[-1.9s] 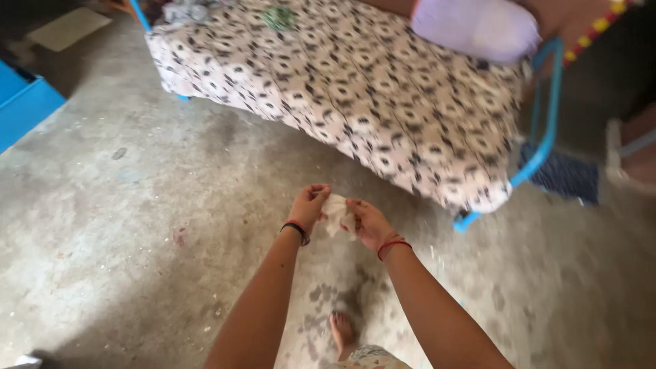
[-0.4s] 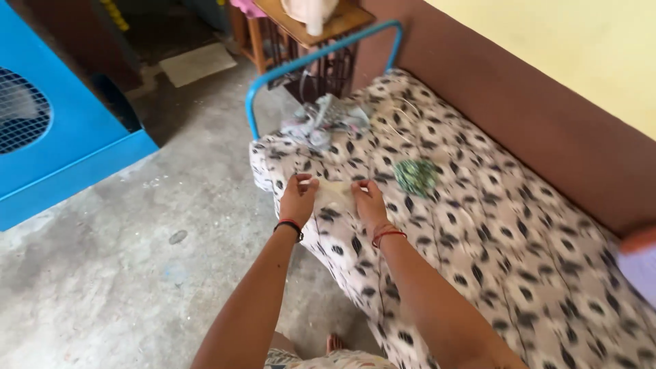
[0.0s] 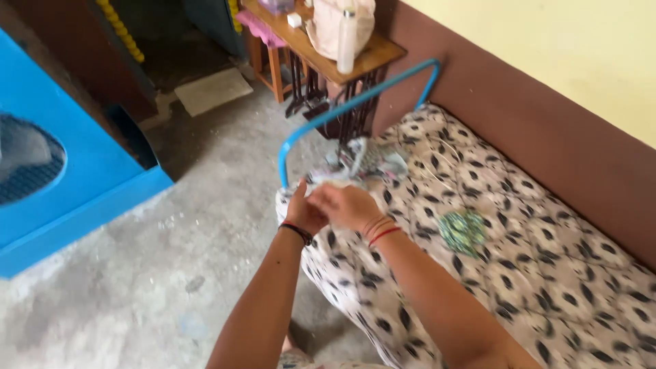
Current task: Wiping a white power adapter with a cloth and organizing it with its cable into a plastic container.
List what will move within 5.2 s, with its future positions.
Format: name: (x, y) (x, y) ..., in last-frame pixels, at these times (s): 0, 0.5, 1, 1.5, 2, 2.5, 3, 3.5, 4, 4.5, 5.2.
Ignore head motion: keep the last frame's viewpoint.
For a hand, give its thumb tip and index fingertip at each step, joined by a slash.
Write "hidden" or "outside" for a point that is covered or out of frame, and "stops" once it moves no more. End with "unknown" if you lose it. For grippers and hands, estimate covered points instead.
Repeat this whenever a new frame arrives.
small white cloth: (324, 189) (262, 97) (238, 46) (257, 8) (281, 14) outside outside (211, 4) (164, 57) (125, 166) outside
white power adapter: (294, 19) (294, 19) (294, 19) (294, 19) (295, 21) outside hidden hidden hidden hidden outside
left hand: (302, 180)/(329, 188) (261, 100)/(271, 98) (226, 34)/(241, 39) outside/(259, 1) (277, 5)/(285, 10) outside outside (201, 4)/(217, 3) (148, 50)/(162, 64) (105, 151)/(116, 181) outside
right hand: (313, 201)/(318, 199) (269, 76)/(266, 81) (246, 35)/(249, 41) (263, 10)/(271, 12) (285, 17)/(301, 12) outside outside (222, 32)/(216, 39) (185, 91)/(163, 102) (162, 197)/(116, 226) outside

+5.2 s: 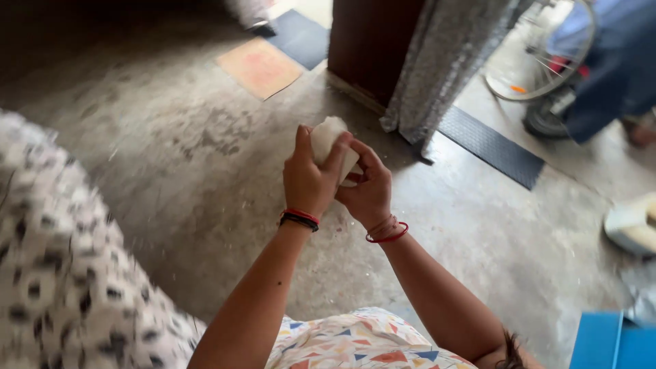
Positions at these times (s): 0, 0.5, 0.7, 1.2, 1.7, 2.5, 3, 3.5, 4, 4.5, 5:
small white cloth: (328, 138) (383, 184) (415, 271) outside outside outside outside outside outside outside outside
white power adapter: (348, 162) (372, 201) (398, 292) outside outside hidden hidden hidden outside outside hidden
left hand: (346, 138)/(326, 134) (395, 200)/(385, 180) (414, 276)/(417, 273) outside outside outside outside outside outside outside outside
right hand: (323, 180)/(346, 140) (359, 207)/(402, 196) (379, 290)/(426, 293) outside outside outside outside outside outside outside outside

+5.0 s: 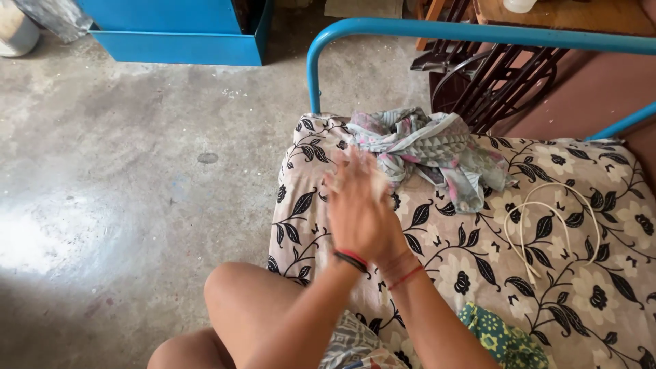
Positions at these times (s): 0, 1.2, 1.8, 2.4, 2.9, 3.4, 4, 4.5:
small white cloth: (375, 184) (317, 220) (327, 196) (369, 205) (364, 202) (359, 198) (329, 204) (341, 227)
white power adapter: hidden (348, 220) (346, 233) (345, 231) (344, 229) (342, 231) (343, 230) (350, 233)
left hand: (380, 183)/(361, 150) (300, 195)/(324, 189) (327, 194)/(324, 191) (372, 217)/(365, 193) (367, 190)/(358, 164) (362, 184)/(353, 158) (331, 221)/(332, 217) (339, 231)/(337, 227)
right hand: (379, 179)/(354, 162) (370, 195)/(343, 217) (334, 250)/(347, 219) (350, 234)/(358, 230) (337, 241)/(349, 219) (334, 244)/(347, 219) stops

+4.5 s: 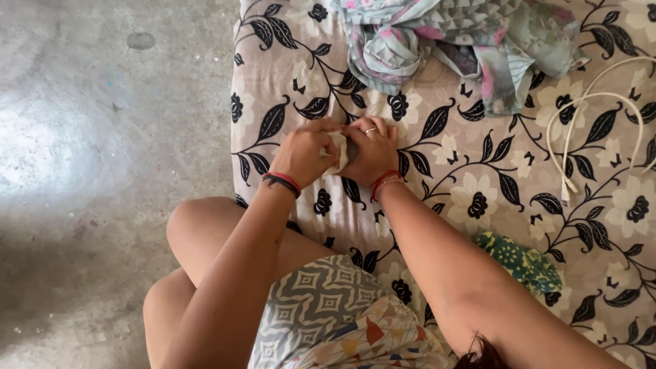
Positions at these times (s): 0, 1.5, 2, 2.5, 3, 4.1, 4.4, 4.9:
small white cloth: (337, 150) (334, 136) (315, 135) (301, 136) (306, 129) (312, 146) (321, 137) (313, 137)
white power adapter: (348, 152) (346, 151) (337, 148) (331, 148) (334, 146) (341, 145) stops
left hand: (335, 155)/(332, 149) (339, 140)/(331, 139) (323, 130)/(315, 130) (317, 135)/(300, 132) (316, 130)/(307, 125) (324, 159)/(317, 140) (335, 142)/(322, 127) (327, 149)/(316, 129)

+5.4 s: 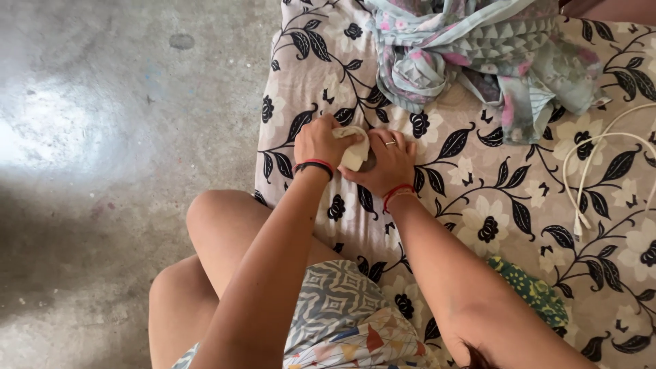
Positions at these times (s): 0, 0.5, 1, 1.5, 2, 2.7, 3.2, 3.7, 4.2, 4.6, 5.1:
small white cloth: (351, 135) (358, 140) (345, 139) (360, 138) (355, 148) (316, 148) (317, 170) (413, 332) hidden hidden hidden
white power adapter: (358, 156) (367, 160) (359, 151) (364, 157) (366, 158) (356, 156) (391, 186) (472, 298) outside (54, 310) hidden
left hand: (358, 139)/(334, 130) (364, 149)/(346, 129) (350, 152)/(347, 127) (364, 141)/(354, 128) (361, 161)/(353, 128) (320, 140)/(321, 126) (316, 166)/(317, 138) (443, 361)/(441, 293) unknown
right hand: (343, 172)/(365, 140) (350, 171)/(365, 136) (345, 172)/(364, 143) (347, 170)/(366, 136) (351, 165)/(364, 141) (342, 185)/(364, 125) (413, 174)/(378, 157) (632, 290)/(493, 271) unknown

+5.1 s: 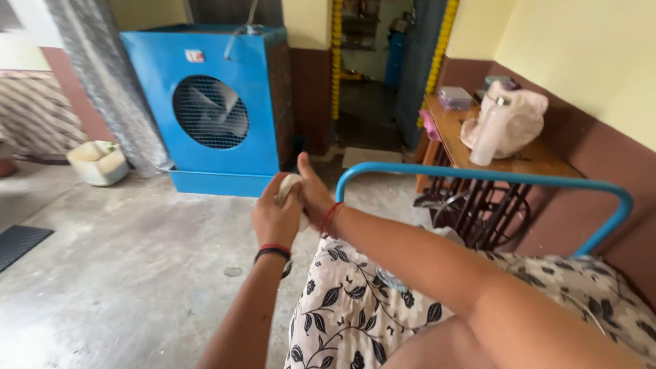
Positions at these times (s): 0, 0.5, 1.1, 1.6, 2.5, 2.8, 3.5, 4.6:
small white cloth: (288, 187) (359, 204) (402, 219) (362, 266) (378, 274) (378, 279) (367, 278) (379, 269)
white power adapter: hidden hidden hidden (394, 278) (391, 291) (393, 292) (383, 287) (386, 288)
left hand: (294, 183)/(285, 174) (360, 194)/(362, 191) (395, 203)/(396, 204) (357, 264)/(346, 261) (376, 277)/(372, 261) (384, 278)/(373, 264) (376, 275)/(362, 267) (372, 281)/(380, 271)
right hand: (302, 155)/(276, 184) (383, 171)/(353, 191) (433, 184)/(400, 222) (411, 259)/(382, 268) (413, 271)/(394, 274) (420, 270)/(400, 279) (379, 283)/(386, 272) (375, 298)/(382, 279)

